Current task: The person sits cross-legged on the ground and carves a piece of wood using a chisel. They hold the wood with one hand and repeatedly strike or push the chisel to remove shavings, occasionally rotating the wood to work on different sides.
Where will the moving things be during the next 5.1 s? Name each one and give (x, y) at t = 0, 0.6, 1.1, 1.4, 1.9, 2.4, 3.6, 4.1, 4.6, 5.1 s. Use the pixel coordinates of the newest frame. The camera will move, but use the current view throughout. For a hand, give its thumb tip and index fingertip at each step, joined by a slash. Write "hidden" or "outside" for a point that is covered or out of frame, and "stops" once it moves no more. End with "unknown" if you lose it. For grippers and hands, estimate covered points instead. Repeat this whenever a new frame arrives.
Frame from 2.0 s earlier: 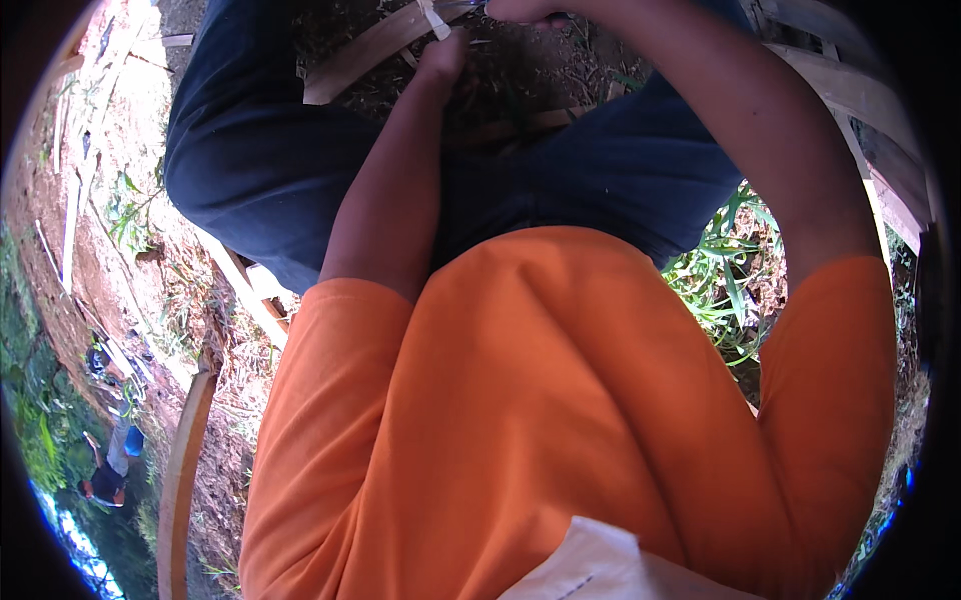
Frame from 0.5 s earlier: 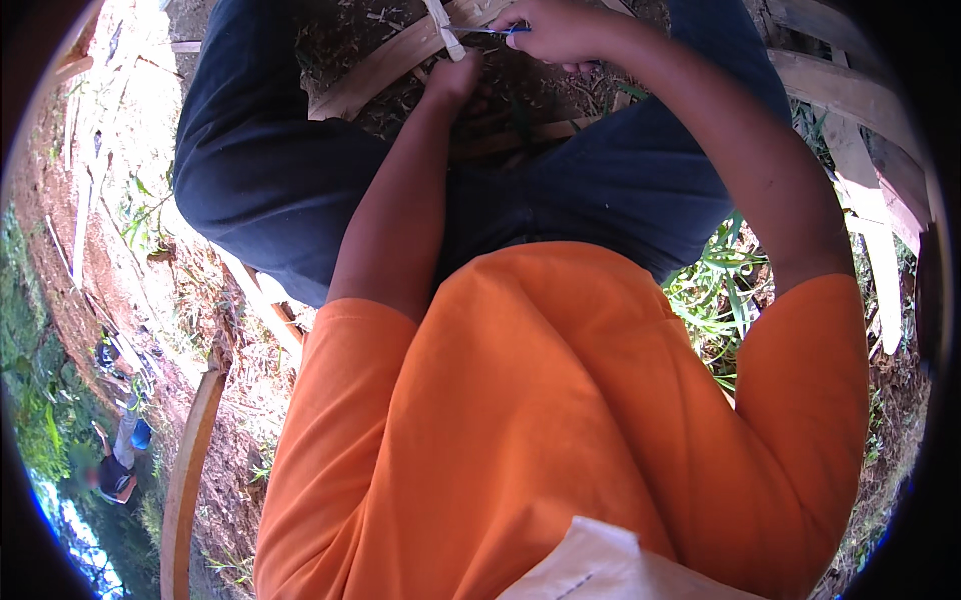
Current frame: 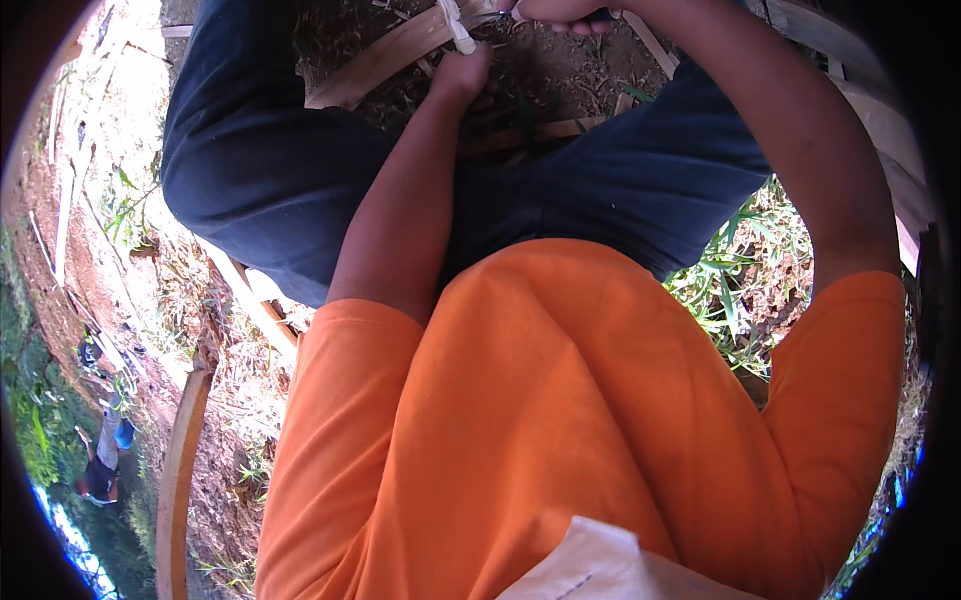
blue-handled chisel: (508, 13) (504, 39) (509, 30) (499, 20) (530, 30) (494, 18) (522, 27) (485, 24) (564, 79) (503, 26)
left hand: (488, 47)/(486, 65) (487, 43)/(486, 62) (483, 41)/(484, 63) (487, 44)/(476, 63) (473, 45)/(470, 63) (484, 37)/(475, 58) (480, 51)/(469, 50) (480, 49)/(460, 51) stops
right hand: (527, 16)/(517, 29) (505, 50)/(494, 31) (507, 33)/(499, 27) (493, 24)/(488, 11) (529, 33)/(514, 29) (507, 31)/(497, 33) (529, 37)/(508, 38) (497, 43)/(485, 38) (499, 20)/(492, 17) (505, 23)/(489, 27)

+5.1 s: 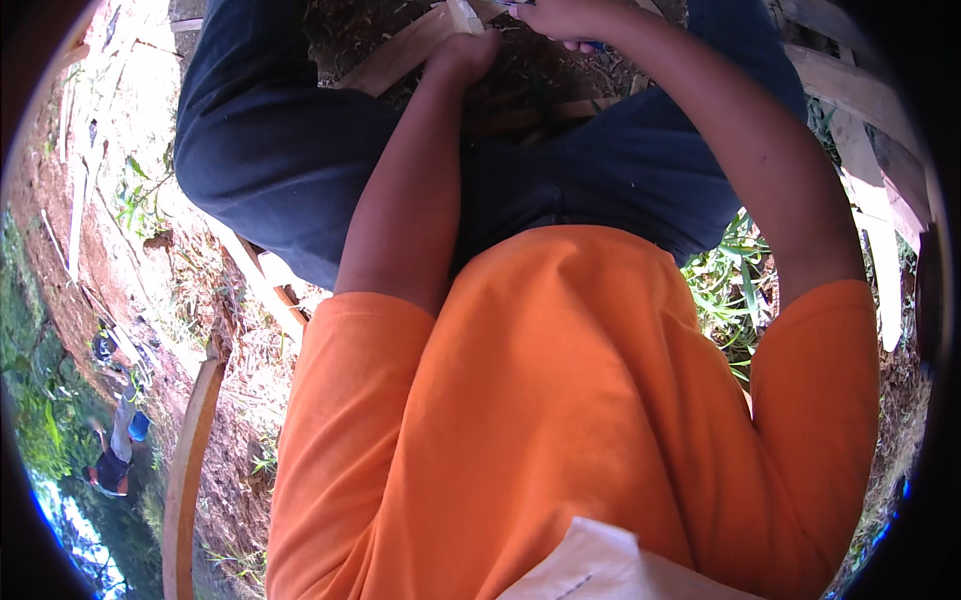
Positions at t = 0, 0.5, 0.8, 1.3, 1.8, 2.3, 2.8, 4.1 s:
small tapered wood piece: (466, 18) (475, 22) (462, 21) (445, 18) (458, 12) (453, 20) (452, 18) (431, 10)
blue-handled chisel: (518, 6) (553, 28) (572, 41) (541, 39) (537, 38) (533, 37) (531, 37) (511, 36)
left hand: (494, 34)/(474, 40) (506, 37)/(483, 51) (493, 39)/(503, 57) (474, 34)/(467, 49) (482, 32)/(473, 49) (480, 37)/(468, 53) (480, 32)/(470, 44) (459, 33)/(450, 49)
right hand: (520, 3)/(504, 7) outside (539, 8)/outside (523, 32)/(492, 26) (486, 19)/(481, 16) (522, 29)/(494, 20) (509, 22)/(489, 19) (484, 21)/(474, 14)

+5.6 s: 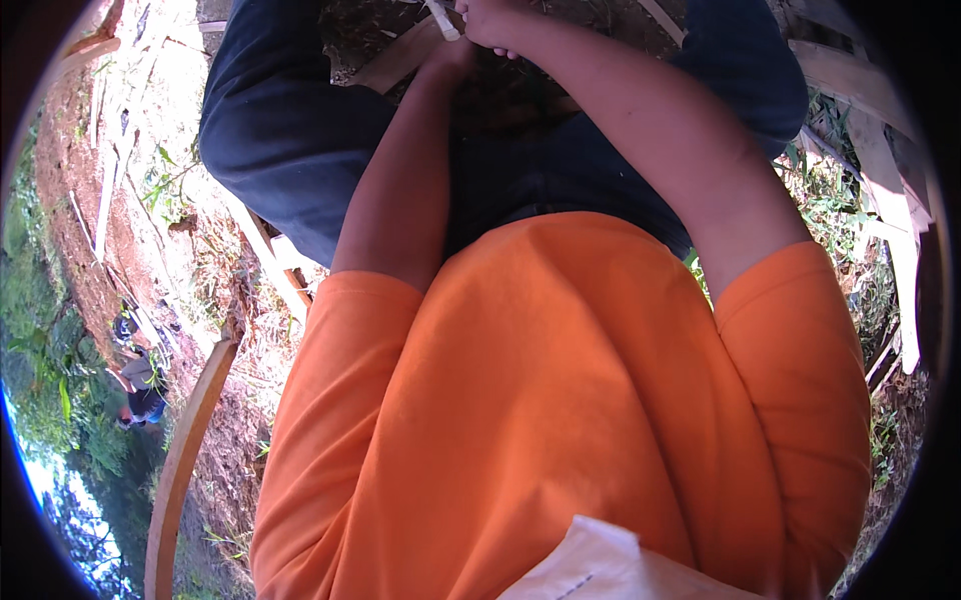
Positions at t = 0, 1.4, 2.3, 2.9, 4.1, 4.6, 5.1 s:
small tapered wood piece: (443, 21) (451, 31) (453, 31) (465, 33) (461, 27) (463, 25) (473, 21)
blue-handled chisel: hidden (519, 33) (530, 43) (538, 50) (545, 32) (538, 56) (540, 51)
left hand: (472, 30)/(469, 42) (479, 41)/(473, 63) (486, 40)/(476, 40) (489, 44)/(481, 51) (485, 50)/(469, 56) (490, 40)/(473, 45) (494, 43)/(475, 46)
right hand: (457, 19)/(460, 24) (472, 2)/(467, 6) (464, 26)/(470, 27) (486, 24)/(478, 27) (490, 2)/(480, 5) (471, 24)/(469, 23) outside

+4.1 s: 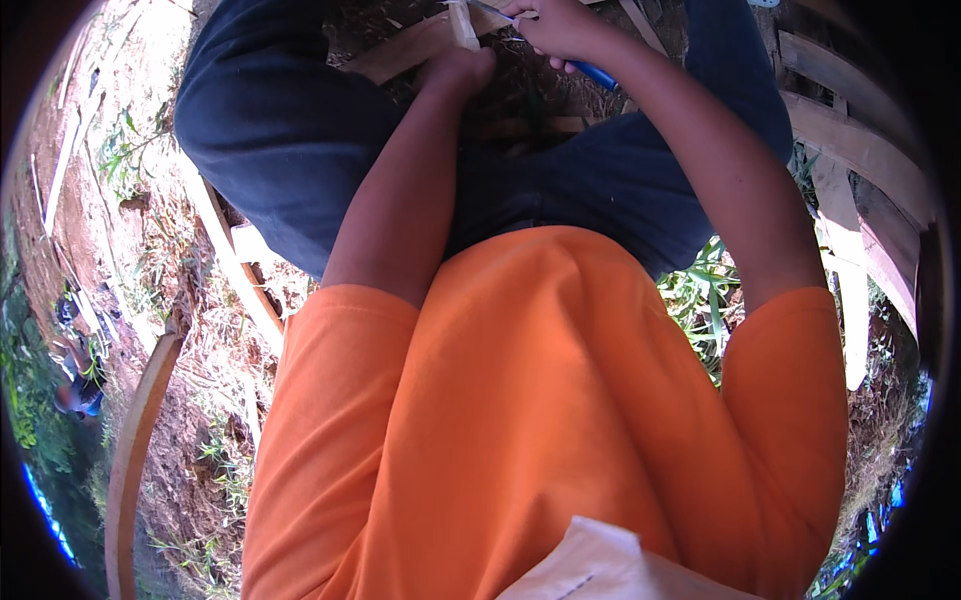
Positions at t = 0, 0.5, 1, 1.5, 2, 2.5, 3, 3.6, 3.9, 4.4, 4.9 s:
blue-handled chisel: (556, 49) (543, 71) (546, 66) (548, 61) (548, 77) (530, 58) (547, 59) (550, 54) (551, 51) (524, 48) (583, 58)
left hand: (483, 55)/(462, 57) (489, 45)/(467, 47) (495, 49)/(471, 49) (483, 47)/(467, 55) (493, 50)/(476, 51) (487, 48)/(466, 51) (484, 44)/(469, 51) (489, 41)/(470, 42) (473, 48)/(463, 54) (485, 35)/(477, 36) (484, 48)/(466, 57)
right hand: (510, 9)/(497, 9) (485, 27)/(481, 25) outside (501, 23)/(483, 21) (495, 36)/(491, 39) (492, 11)/(477, 12) (499, 22)/(488, 28) outside (497, 12)/(485, 7) (479, 15)/(483, 23) (532, 8)/(521, 4)

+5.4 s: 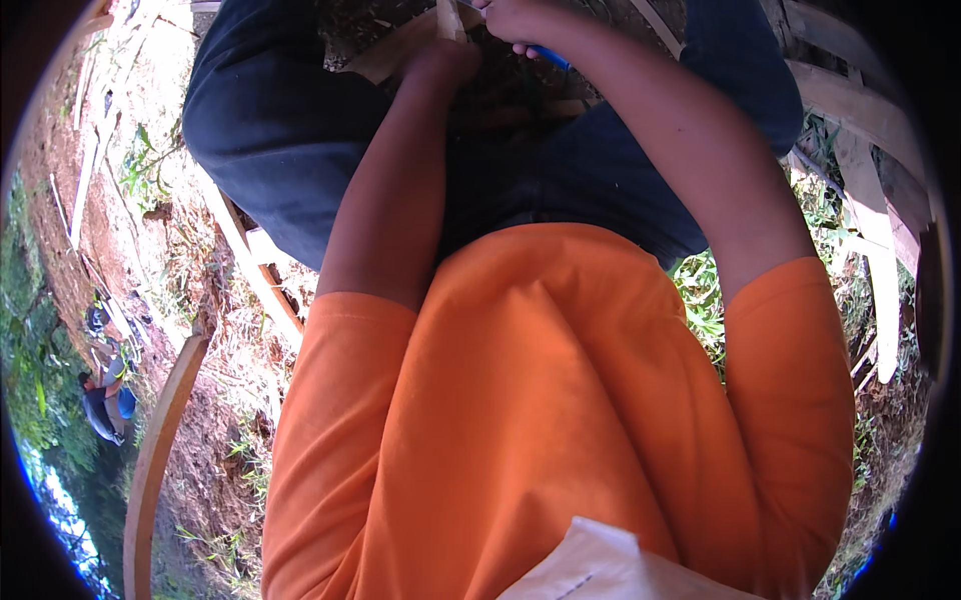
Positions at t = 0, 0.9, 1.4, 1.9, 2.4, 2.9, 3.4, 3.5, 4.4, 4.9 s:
small tapered wood piece: (449, 21) outside (497, 12) outside outside outside outside outside outside outside
blue-handled chisel: (538, 49) (591, 33) (669, 28) (691, 18) outside (582, 14) (597, 161) (581, 72) (659, 51) (712, 54)
left hand: (467, 49)/(451, 50) (440, 26)/(406, 20) (433, 34)/(385, 17) outside outside unknown
right hand: (488, 14)/(474, 15) (573, 17)/outside outside (679, 6)/outside outside outside (537, 73)/(514, 77) (532, 66)/(515, 78) outside (763, 7)/outside

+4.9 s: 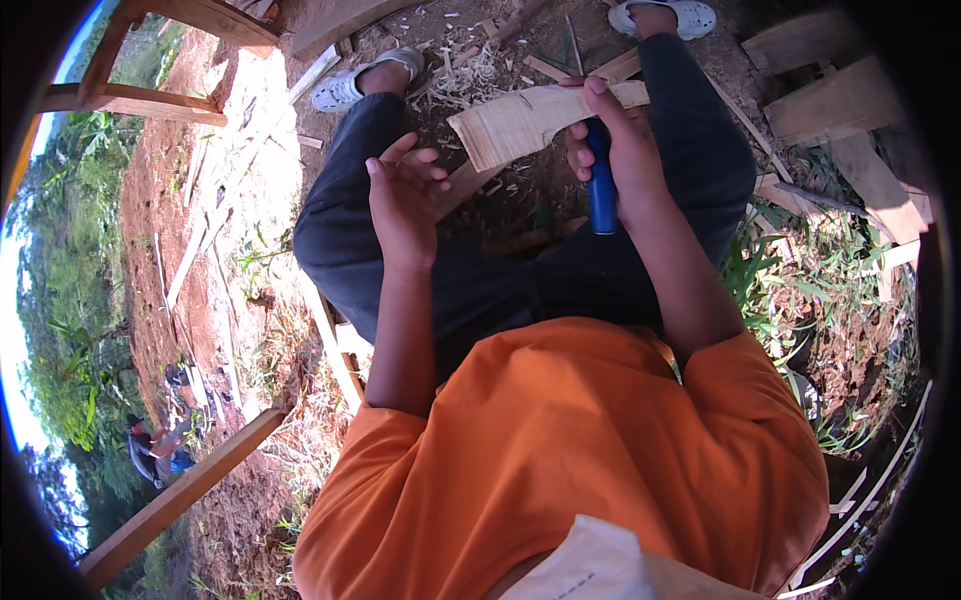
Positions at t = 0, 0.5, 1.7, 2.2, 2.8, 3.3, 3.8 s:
small tapered wood piece: (538, 118) (530, 163) (347, 136) (389, 110) (473, 141) (494, 165) (494, 160)
blue-handled chisel: (595, 135) (597, 159) (635, 161) outside (605, 47) (602, 75) (584, 98)
left hand: (365, 161)/(412, 139) (368, 159)/(418, 136) (317, 125)/(324, 114) (360, 71)/(375, 67) (458, 145)/(455, 144) (472, 169)/(471, 154) (489, 173)/(461, 140)
right hand: (604, 78)/(558, 88) (607, 90)/(548, 102) (593, 123)/(610, 75) outside (638, 50)/(602, 32) (632, 67)/(604, 55) (601, 93)/(578, 83)

